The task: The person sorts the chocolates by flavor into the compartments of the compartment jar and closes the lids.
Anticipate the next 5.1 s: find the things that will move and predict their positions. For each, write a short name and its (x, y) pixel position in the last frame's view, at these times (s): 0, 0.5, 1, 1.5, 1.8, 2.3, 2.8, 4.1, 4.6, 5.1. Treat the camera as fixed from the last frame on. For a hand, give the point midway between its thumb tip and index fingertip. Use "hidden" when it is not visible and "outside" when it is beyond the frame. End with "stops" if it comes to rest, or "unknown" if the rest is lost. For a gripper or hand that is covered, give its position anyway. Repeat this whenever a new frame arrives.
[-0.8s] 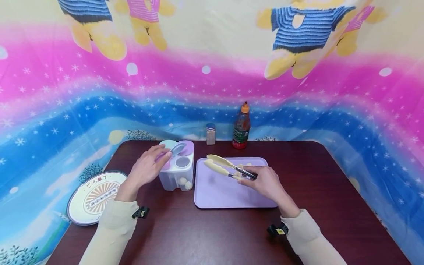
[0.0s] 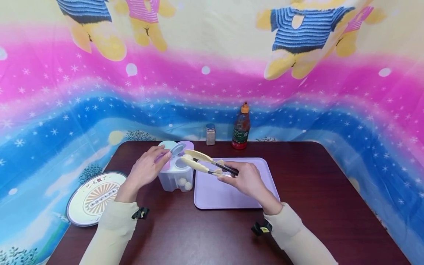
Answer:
cream-tipped metal tongs: (214, 167) (207, 168) (216, 165) (236, 164) (247, 164) (259, 168) (265, 172) (268, 174) (267, 172) (256, 167)
white chocolate ball: (249, 166) (249, 166) hidden hidden hidden hidden hidden (250, 165) (247, 162) (234, 157)
right hand: (222, 171) (216, 172) (224, 169) (244, 169) (255, 169) (267, 172) (273, 176) (277, 179) (274, 177) (266, 173)

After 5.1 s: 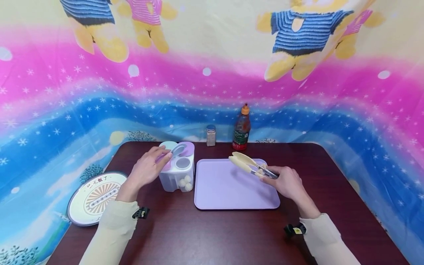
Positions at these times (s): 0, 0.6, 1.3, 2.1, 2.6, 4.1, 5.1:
cream-tipped metal tongs: (256, 168) (241, 163) (221, 162) (209, 166) (209, 166) (255, 159) (278, 158)
white chocolate ball: (234, 158) (219, 152) (198, 153) (185, 159) hidden hidden hidden
right hand: (266, 174) (252, 169) (232, 167) (219, 169) (219, 169) (262, 164) (283, 161)

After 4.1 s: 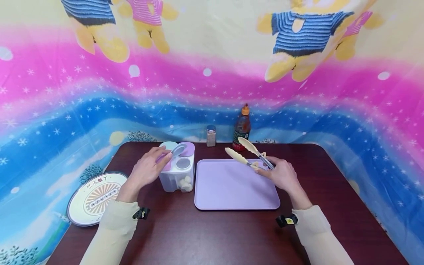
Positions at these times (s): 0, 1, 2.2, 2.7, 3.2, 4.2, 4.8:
cream-tipped metal tongs: (255, 159) (279, 158) (286, 167) (286, 170) stops
right hand: (263, 164) (283, 161) (291, 171) (293, 175) (295, 174) (279, 167) (253, 165)

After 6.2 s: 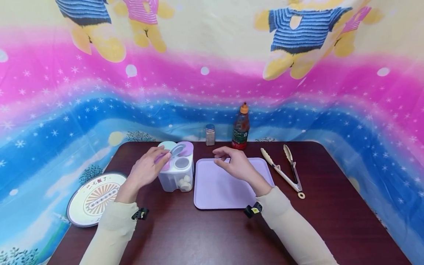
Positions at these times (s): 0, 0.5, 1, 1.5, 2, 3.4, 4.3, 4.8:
light blue flip lid: (178, 149) (178, 149) (178, 149) (178, 150) (180, 155) (180, 163) stops
right hand: (216, 158) (202, 155) (191, 151) (185, 149) (188, 153) (187, 161) (187, 161) (199, 162)

